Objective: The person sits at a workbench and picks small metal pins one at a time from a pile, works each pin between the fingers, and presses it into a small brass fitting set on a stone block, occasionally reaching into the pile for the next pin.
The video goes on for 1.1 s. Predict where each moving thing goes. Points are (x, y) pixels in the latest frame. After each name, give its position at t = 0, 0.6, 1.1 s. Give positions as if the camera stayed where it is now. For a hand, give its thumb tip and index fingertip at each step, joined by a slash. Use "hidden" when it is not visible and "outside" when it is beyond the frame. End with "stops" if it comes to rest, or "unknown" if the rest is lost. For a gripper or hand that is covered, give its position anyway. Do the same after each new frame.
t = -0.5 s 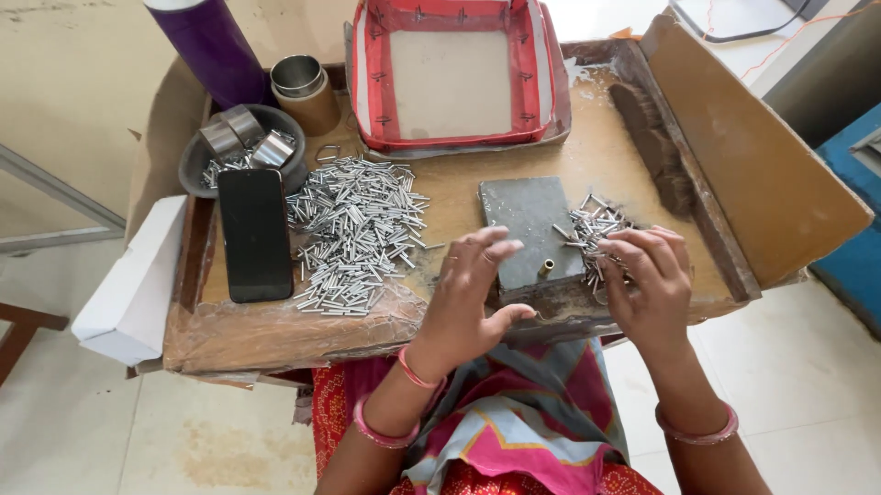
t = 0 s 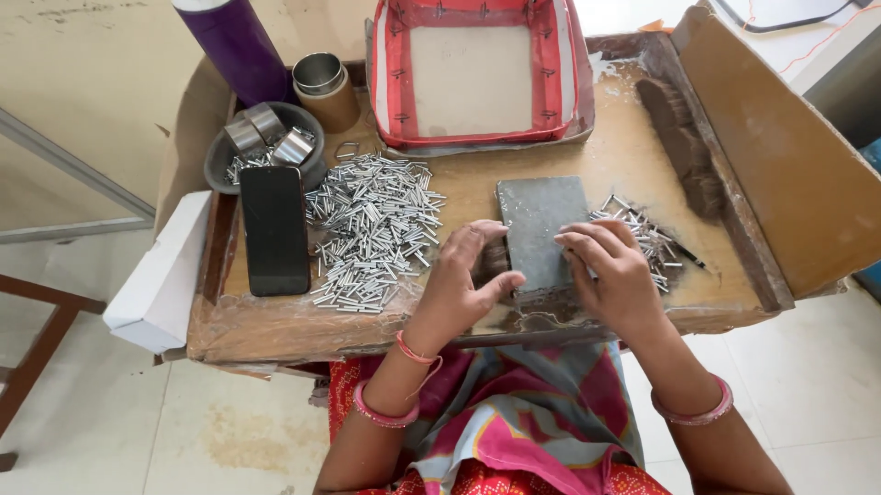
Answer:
left hand: (525, 288)/(508, 233) (489, 268)/(489, 259) (490, 287)/(490, 279)
right hand: (566, 254)/(558, 239) (506, 288)/(501, 271) (522, 283)/(524, 277)

